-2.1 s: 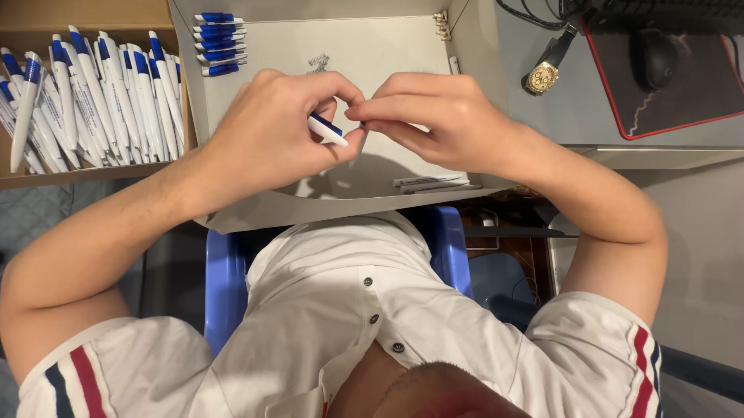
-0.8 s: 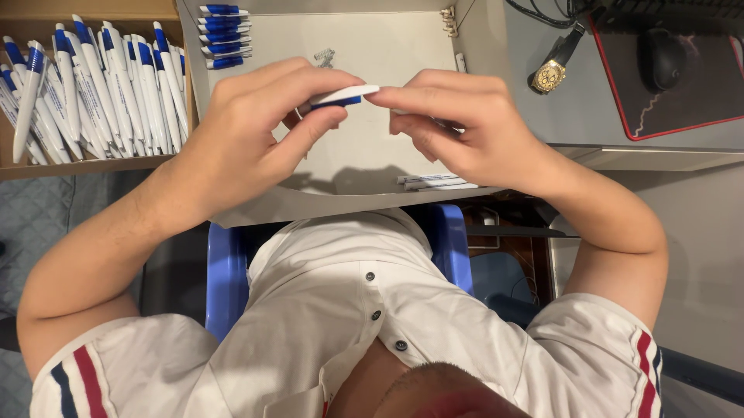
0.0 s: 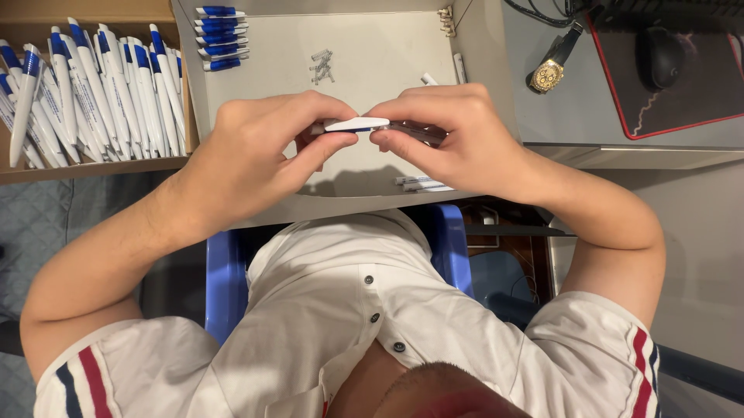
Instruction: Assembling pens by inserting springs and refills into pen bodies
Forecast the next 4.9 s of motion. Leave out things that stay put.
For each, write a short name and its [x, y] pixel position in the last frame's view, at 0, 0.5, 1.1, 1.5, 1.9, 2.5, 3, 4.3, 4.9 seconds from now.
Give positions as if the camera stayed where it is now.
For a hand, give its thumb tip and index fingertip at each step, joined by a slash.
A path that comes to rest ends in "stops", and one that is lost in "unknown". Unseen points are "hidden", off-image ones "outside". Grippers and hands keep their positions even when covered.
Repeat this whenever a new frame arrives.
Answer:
blue pen cap with white clip: [351, 125] [352, 136] [358, 148] [357, 153] [307, 143] [321, 146] [326, 145] [321, 152] [327, 160]
white printed pen barrel: [413, 130] [406, 137] [402, 146] [401, 153] [390, 135] [398, 134] [396, 134] [398, 139] [401, 147]
left hand: [351, 138]/[346, 122] [354, 149]/[354, 135] [356, 161]/[372, 141] [350, 159]/[361, 153] [321, 147]/[326, 135] [340, 149]/[348, 133] [343, 146]/[351, 130] [347, 157]/[347, 144] [353, 165]/[354, 146]
right hand: [372, 134]/[364, 126] [374, 148]/[381, 118] [373, 159]/[393, 135] [367, 170]/[383, 136] [414, 144]/[415, 107] [444, 126]/[438, 119] [443, 121]/[435, 133] [440, 130]/[438, 128] [445, 131]/[438, 142]

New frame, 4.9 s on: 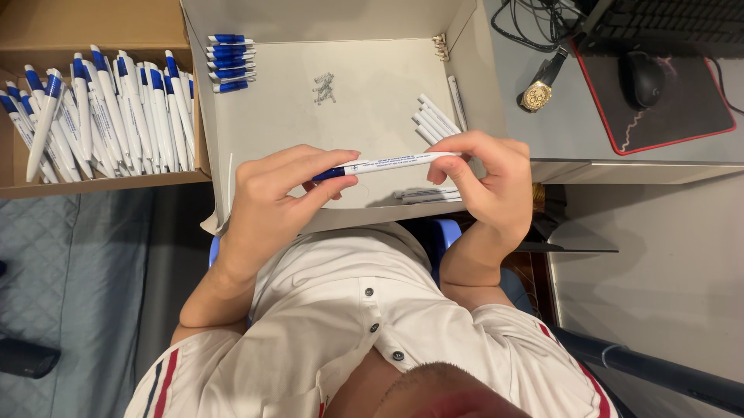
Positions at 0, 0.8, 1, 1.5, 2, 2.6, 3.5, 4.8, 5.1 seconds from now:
blue pen cap with white clip: [330, 174] [338, 165] [329, 161] [332, 164] [334, 163] [335, 165] [332, 158] stops
left hand: [354, 179]/[356, 161] [347, 171]/[353, 153] [336, 162]/[341, 158] [338, 162]/[343, 171] [345, 165]/[351, 156] [345, 166]/[353, 152] [333, 160]/[326, 138] [335, 164]/[330, 145] [334, 161]/[331, 145]
right hand: [441, 146]/[434, 157] [463, 145]/[441, 162] [445, 147]/[446, 128] [443, 145]/[434, 150] [450, 155]/[440, 183] [452, 150]/[458, 197] [440, 150]/[431, 143] [437, 150]/[431, 143] [437, 155]/[427, 147]

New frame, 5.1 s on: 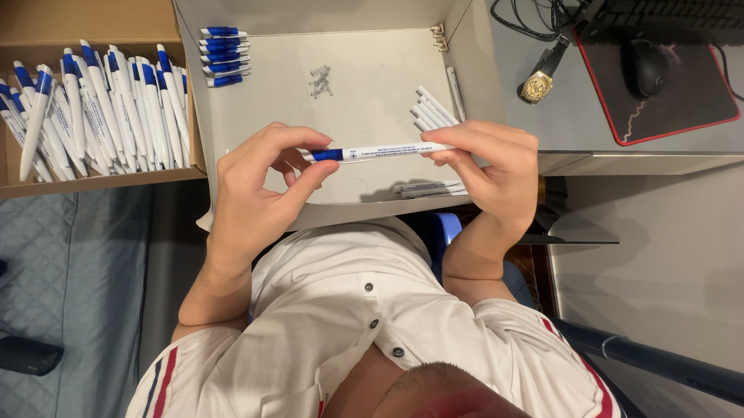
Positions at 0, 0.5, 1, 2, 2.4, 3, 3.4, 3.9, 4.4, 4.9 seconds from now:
blue pen cap with white clip: [327, 154] [322, 157] [22, 100] [10, 42] [47, 55] [52, 71] [63, 65] hidden hidden hidden
white printed pen barrel: [398, 150] [394, 151] [127, 117] [27, 74] hidden hidden hidden hidden hidden hidden
left hand: [330, 156]/[327, 139] [328, 160]/[318, 139] [28, 108]/[7, 93] [26, 59]/outside [56, 93]/[41, 42] [79, 78]/[54, 48] [80, 71]/[60, 52] [145, 70]/[139, 49] [268, 115]/[261, 101] [241, 144]/[237, 147]
right hand: [435, 148]/[425, 140] [429, 150]/[421, 141] [491, 357]/[485, 356] [496, 370]/[490, 395] [462, 286]/[445, 291] [458, 267]/[479, 282] [476, 349]/[487, 397] [480, 335]/[503, 401] [433, 189]/[409, 179] [428, 107]/[413, 69]

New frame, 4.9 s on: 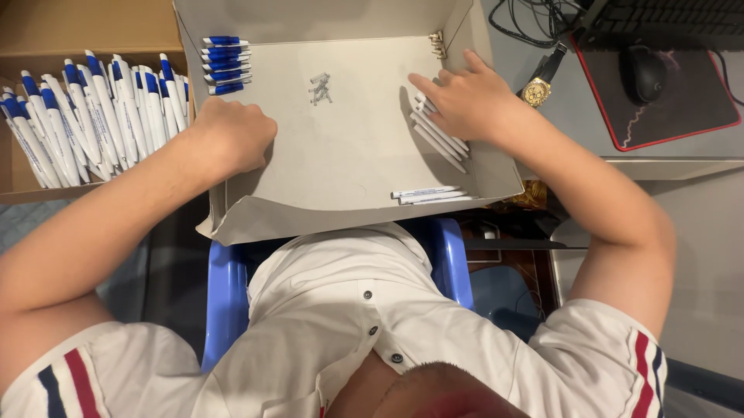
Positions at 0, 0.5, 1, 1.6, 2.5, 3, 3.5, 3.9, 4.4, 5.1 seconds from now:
white pen barrel: [437, 138] [437, 138] [410, 160] [421, 164] [417, 175] stops
white pen barrel: [443, 134] [438, 136] [436, 136] [420, 156] [415, 167] stops
white pen barrel: [440, 120] [440, 122] [440, 127] [423, 146] [417, 156] [414, 155] [410, 155] [401, 161] hidden hidden
left hand: [246, 149]/[241, 152] [249, 166]/[250, 162] [224, 179]/[235, 183] [239, 175]/[243, 169] [236, 186]/[238, 189] [243, 197]/[245, 206] [257, 205]/[260, 214] [262, 208]/[265, 217] [286, 211]/[288, 217] [287, 217]/[287, 218]
right hand: [429, 112]/[413, 75] [436, 94]/[409, 73] [453, 97]/[429, 97] [425, 147]/[409, 135] [457, 154]/[446, 143] [454, 160]/[442, 152] [424, 144]/[407, 143] [417, 159]/[406, 161] [417, 160]/[406, 165] [418, 159]/[398, 168]

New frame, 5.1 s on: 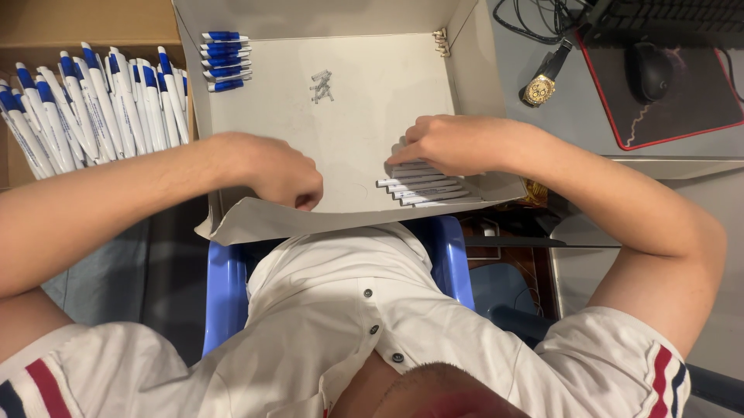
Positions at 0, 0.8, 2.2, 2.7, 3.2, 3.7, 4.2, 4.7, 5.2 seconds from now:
thin white ink refill: hidden hidden hidden hidden [315, 36] [312, 54] [306, 71] [305, 76] [308, 78]
small metal spring: hidden hidden hidden hidden hidden [366, 51] [363, 68] [367, 74] [373, 75]
left hand: [289, 211]/[289, 212] [314, 67]/[310, 68] [314, 65]/[311, 69] [311, 56]/[312, 60] [323, 51]/[323, 58] [356, 50]/[351, 61] [356, 60]/[346, 74] [360, 74]/[353, 79] [363, 78]/[359, 81]
right hand: [422, 154]/[402, 163] [449, 137]/[401, 150] [428, 150]/[396, 157] [432, 142]/[395, 152] [441, 120]/[395, 116] [374, 58]/[390, 74] [369, 71]/[377, 78] [373, 76]/[380, 81] [379, 74]/[386, 85]

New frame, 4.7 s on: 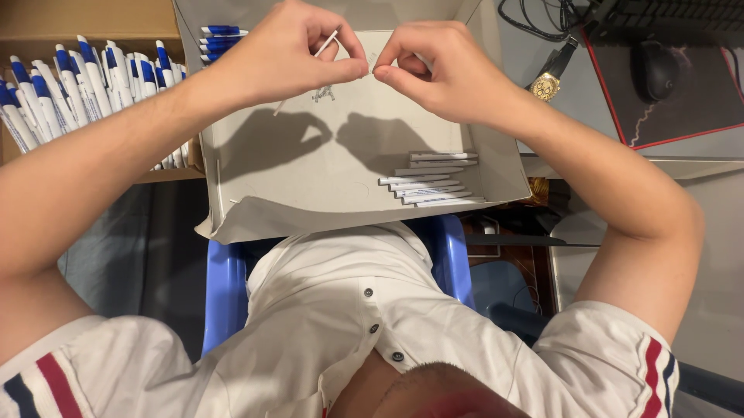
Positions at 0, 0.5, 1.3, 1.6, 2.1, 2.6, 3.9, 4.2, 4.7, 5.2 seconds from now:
thin white ink refill: [307, 71] [310, 73] hidden hidden [312, 79] [357, 92] [360, 141] [365, 140] [363, 139] [360, 132]
small metal spring: [371, 70] [377, 71] [378, 75] [378, 89] [382, 105] [398, 104] [401, 138] [392, 144] [390, 137] [390, 131]
left hand: [363, 70]/[357, 74] [367, 73]/[362, 77] [331, 50]/[327, 51] [296, 52]/[299, 60] [324, 64]/[317, 51] [364, 97]/[365, 80] [350, 131]/[334, 137] [355, 132]/[346, 136] [354, 133]/[345, 135] [350, 126]/[339, 128]
right hand: [377, 72]/[384, 77] [383, 70]/[390, 81] [393, 74]/[396, 86] [393, 91]/[395, 93] [399, 108]/[399, 109] [417, 112]/[425, 112] [423, 142]/[424, 132] [416, 146]/[418, 138] [412, 141]/[416, 135] [414, 134]/[417, 130]

